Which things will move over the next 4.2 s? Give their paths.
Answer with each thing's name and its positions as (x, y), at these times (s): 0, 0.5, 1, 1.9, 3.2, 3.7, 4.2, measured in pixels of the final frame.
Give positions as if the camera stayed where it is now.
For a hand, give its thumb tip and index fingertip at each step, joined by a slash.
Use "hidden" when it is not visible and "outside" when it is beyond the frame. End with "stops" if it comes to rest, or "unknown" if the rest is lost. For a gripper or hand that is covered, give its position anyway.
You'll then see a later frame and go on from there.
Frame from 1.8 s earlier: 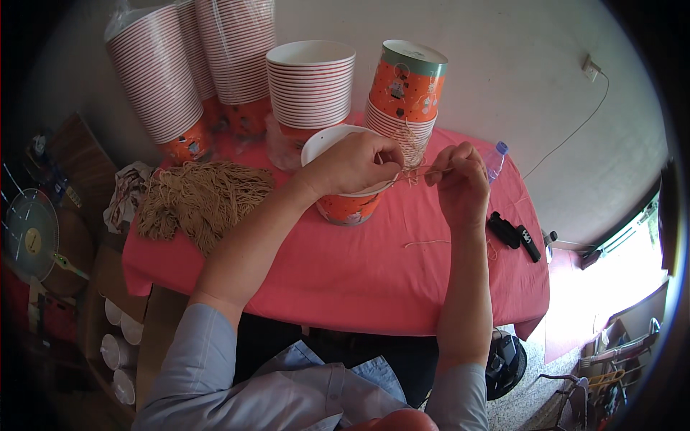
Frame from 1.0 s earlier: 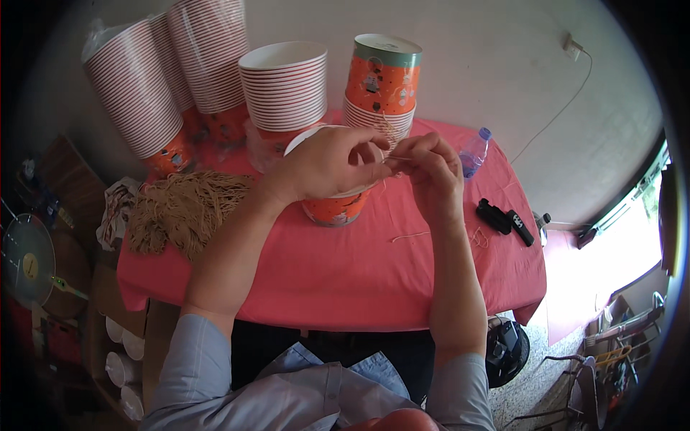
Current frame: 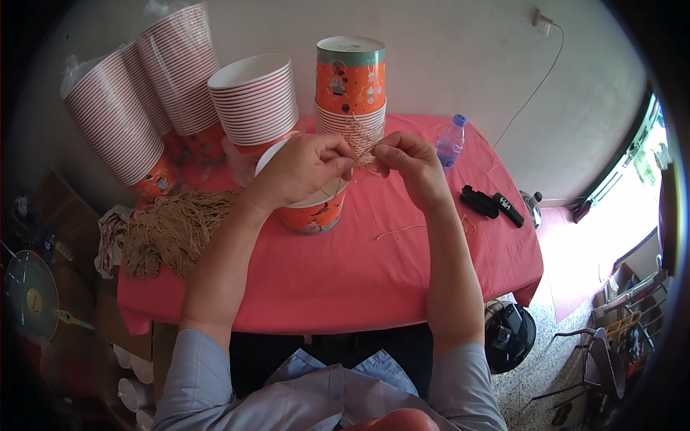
piece of tan twine: (360, 162) (362, 160) (376, 153) (395, 154) (347, 147) (353, 150) (335, 143)
left hand: (351, 163)/(349, 163) (361, 164)/(364, 163) (363, 166)/(360, 162) (344, 187)/(342, 183) (344, 144)/(341, 146) (349, 162)/(355, 157) (319, 141)/(321, 144)
right hand: (378, 150)/(373, 154) (373, 151)/(370, 157) (403, 138)/(401, 149) (472, 125)/(464, 126) (371, 148)/(369, 135) (360, 155)/(359, 141) (356, 159)/(354, 148)

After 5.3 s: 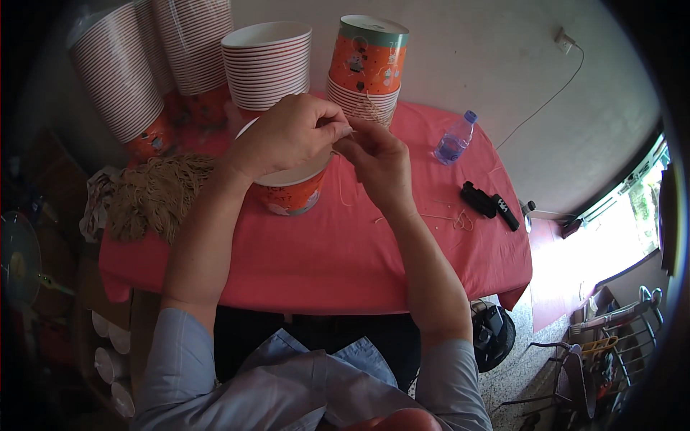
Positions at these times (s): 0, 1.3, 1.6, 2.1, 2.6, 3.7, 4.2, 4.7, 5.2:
orange paper bucket: (287, 178) (287, 178) (287, 178) (287, 178) (304, 177) (311, 172) (319, 163) (294, 175) (309, 171)
piece of tan twine: (347, 134) (288, 134) (281, 140) (278, 143) (275, 147) (287, 138) (277, 134) (294, 128) (294, 125)
left hand: (350, 131)/(343, 130) (274, 131)/(281, 141) (272, 130)/(279, 142) (272, 130)/(283, 137) (268, 137)/(281, 143) (279, 144)/(285, 140) (221, 95)/(228, 99) (296, 99)/(306, 87) (298, 113)/(306, 99)
right hand: (340, 141)/(343, 122) (303, 133)/(307, 133) (293, 143)/(298, 146) (288, 145)/(295, 150) (282, 147)/(285, 150) (290, 141)/(295, 147) (312, 115)/(313, 123) (302, 109)/(305, 107) (305, 92)/(305, 105)

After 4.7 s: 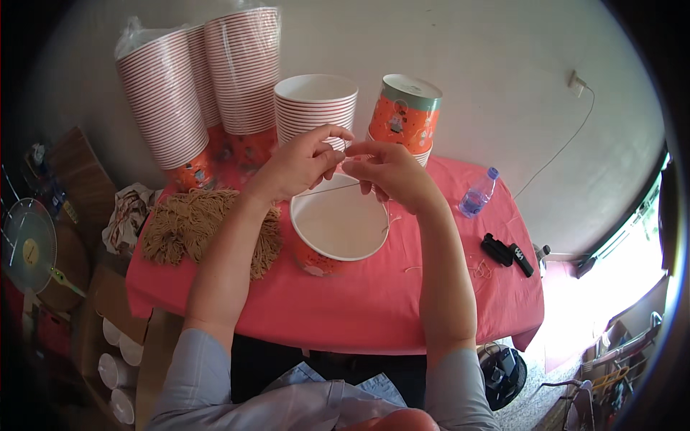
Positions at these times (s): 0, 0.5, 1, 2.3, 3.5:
orange paper bucket: (337, 224) (353, 222) stops
left hand: (344, 155)/(352, 144) (346, 168)/(351, 155) (341, 179)/(337, 185) (337, 162)/(337, 170) (332, 186)/(335, 184)
right hand: (349, 165)/(349, 162) (352, 149)/(350, 161) (364, 171)/(352, 160) (344, 177)/(345, 179) (349, 174)/(352, 183)

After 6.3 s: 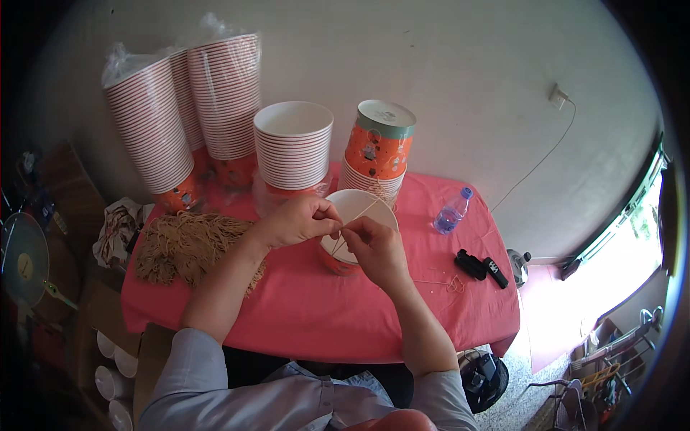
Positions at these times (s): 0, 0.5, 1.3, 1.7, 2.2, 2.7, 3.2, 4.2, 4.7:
right hand: (345, 232)/(346, 233) (347, 228)/(348, 226) (350, 228)/(350, 223) (352, 226)/(350, 222) (350, 226)/(352, 220) (351, 226)/(352, 223) (349, 227)/(350, 224) (358, 227)/(356, 220) (363, 227)/(361, 222)

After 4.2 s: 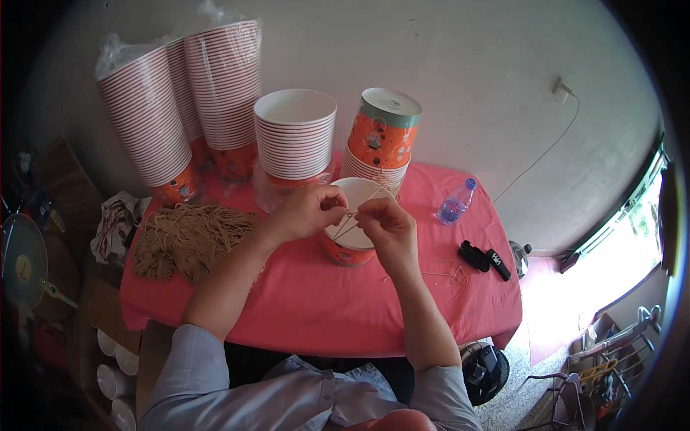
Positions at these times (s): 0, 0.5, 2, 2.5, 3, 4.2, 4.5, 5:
piece of tan twine: (354, 214) (356, 216) (363, 216) (364, 216) (359, 220) (358, 212) (357, 213) (362, 199)
left hand: (345, 212)/(343, 212) (353, 215)/(351, 215) (353, 224)/(359, 211) (353, 223)/(354, 218) (351, 221)/(350, 217) (353, 218)/(354, 207) (356, 218)/(355, 211) (331, 210)/(330, 204)
right hand: (362, 218)/(360, 210) (368, 218)/(366, 213) (376, 223)/(375, 218) (374, 222)/(376, 215) (367, 226)/(369, 215) (374, 208)/(369, 199) (367, 212)/(363, 203) (401, 193)/(401, 183)

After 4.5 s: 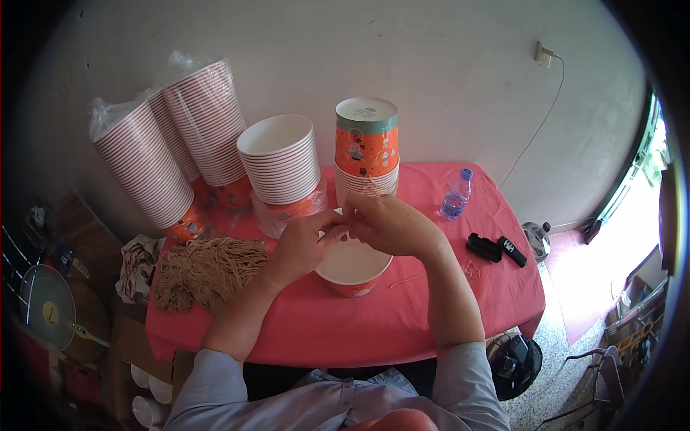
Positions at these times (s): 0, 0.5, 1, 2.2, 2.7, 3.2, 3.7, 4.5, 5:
orange paper bucket: (354, 259) (354, 259) (354, 259) (361, 243) (367, 247) (373, 246) (356, 225) (329, 235) (385, 98)
piece of tan twine: (348, 226) (354, 211) (330, 224) (340, 229) (343, 220) (346, 217) (358, 219) (336, 195) (406, 146)
left hand: (348, 231)/(347, 224) (324, 227)/(323, 221) (325, 227)/(326, 225) (333, 246)/(336, 238) (340, 248)/(341, 241) (337, 240)/(342, 237) (329, 227)/(332, 221) (295, 189)/(299, 185) (271, 170)/(279, 171)
right hand: (357, 223)/(352, 215) (392, 198)/(391, 188) (342, 221)/(342, 223) (347, 205)/(348, 212) (347, 201)/(350, 208) (353, 193)/(357, 201) (387, 212)/(384, 199) (371, 195)/(372, 203) (416, 121)/(418, 125)

